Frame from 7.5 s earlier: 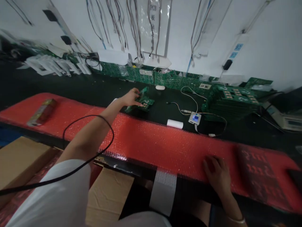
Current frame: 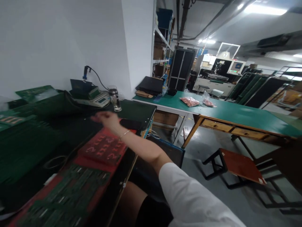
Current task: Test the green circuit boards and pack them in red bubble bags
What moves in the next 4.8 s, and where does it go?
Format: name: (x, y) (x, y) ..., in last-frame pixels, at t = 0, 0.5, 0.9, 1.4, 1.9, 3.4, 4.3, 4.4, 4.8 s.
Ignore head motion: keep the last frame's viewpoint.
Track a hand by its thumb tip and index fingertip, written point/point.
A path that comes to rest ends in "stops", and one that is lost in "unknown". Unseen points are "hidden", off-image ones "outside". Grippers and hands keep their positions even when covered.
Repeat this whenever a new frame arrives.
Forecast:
thin test probe cable: hidden hidden (91, 136) (76, 147) (72, 157) (73, 157) (71, 151) stops

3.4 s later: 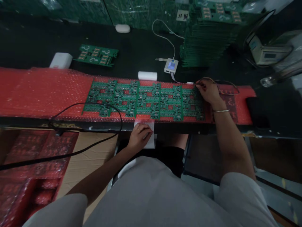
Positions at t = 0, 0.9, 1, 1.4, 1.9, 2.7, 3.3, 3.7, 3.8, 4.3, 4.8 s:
thin test probe cable: (210, 79) (218, 75) (218, 75) (220, 75) (232, 94) (229, 96) stops
left hand: (151, 132)/(152, 133) (193, 92)/(193, 93) (193, 91)/(192, 93) (192, 96)/(193, 97) (178, 110)/(186, 102) (134, 135)/(138, 129) (134, 135)/(135, 130) (133, 132)/(134, 131) (133, 132)/(135, 130) (134, 134)/(136, 130) (132, 132)/(132, 132)
right hand: (196, 85)/(195, 85) (204, 77)/(201, 79) (204, 76)/(201, 79) (206, 75)/(203, 78) (203, 103)/(201, 105) (205, 104)/(204, 104) stops

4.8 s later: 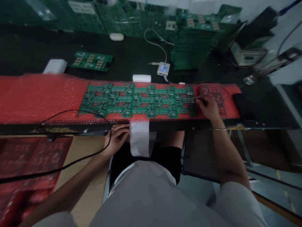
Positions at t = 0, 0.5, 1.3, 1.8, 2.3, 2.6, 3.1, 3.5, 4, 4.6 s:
thin test probe cable: (217, 92) (216, 96) (216, 97) (215, 97) (198, 88) (196, 88) (193, 89) (193, 89) (193, 87) (196, 86)
left hand: (129, 131)/(130, 132) (152, 128)/(155, 129) (190, 111)/(191, 112) (192, 119)/(191, 114) (169, 130)/(173, 121) (141, 128)/(144, 121) (134, 133)/(135, 131) (131, 131)/(133, 132) (155, 115)/(157, 116) (177, 94)/(180, 96)
right hand: (197, 100)/(196, 101) (192, 102)/(191, 104) (192, 102)/(192, 104) (191, 102)/(192, 103) (187, 100)/(184, 100) (186, 101)/(183, 101) (185, 102)/(184, 101) (185, 102)/(184, 101) (184, 101)/(184, 100) (187, 100)/(185, 99)

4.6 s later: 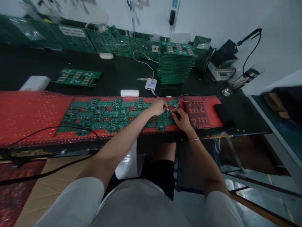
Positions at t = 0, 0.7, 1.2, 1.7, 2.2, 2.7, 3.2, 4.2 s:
thin test probe cable: (180, 100) (181, 101) (178, 101) (177, 102) (178, 101) (175, 100) stops
left hand: (164, 107)/(167, 109) (162, 112)/(168, 111) (152, 114)/(159, 111) (121, 150)/(121, 148) (118, 148)/(120, 150) (140, 125)/(141, 127) (144, 121)/(146, 122) (154, 105)/(155, 106)
right hand: (172, 113)/(171, 113) (172, 113)/(171, 113) (171, 114)/(170, 113) (171, 115)/(171, 112) (171, 115)/(170, 112) (156, 97)/(159, 101) (154, 98)/(156, 101) (155, 98)/(155, 101)

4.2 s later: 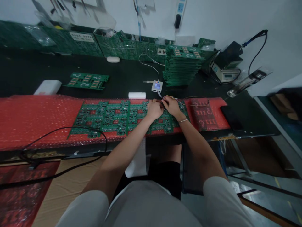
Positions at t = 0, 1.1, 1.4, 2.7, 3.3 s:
thin test probe cable: (182, 102) (187, 114) (188, 115) (187, 117) (190, 116)
left hand: (161, 107)/(161, 107) (139, 132)/(144, 127) (133, 151)/(134, 148) (132, 149)/(134, 149) (162, 131)/(164, 132)
right hand: (162, 100)/(162, 102) (164, 119)/(165, 121) (164, 119)/(165, 120) (165, 120)/(167, 121) (170, 115)/(171, 117)

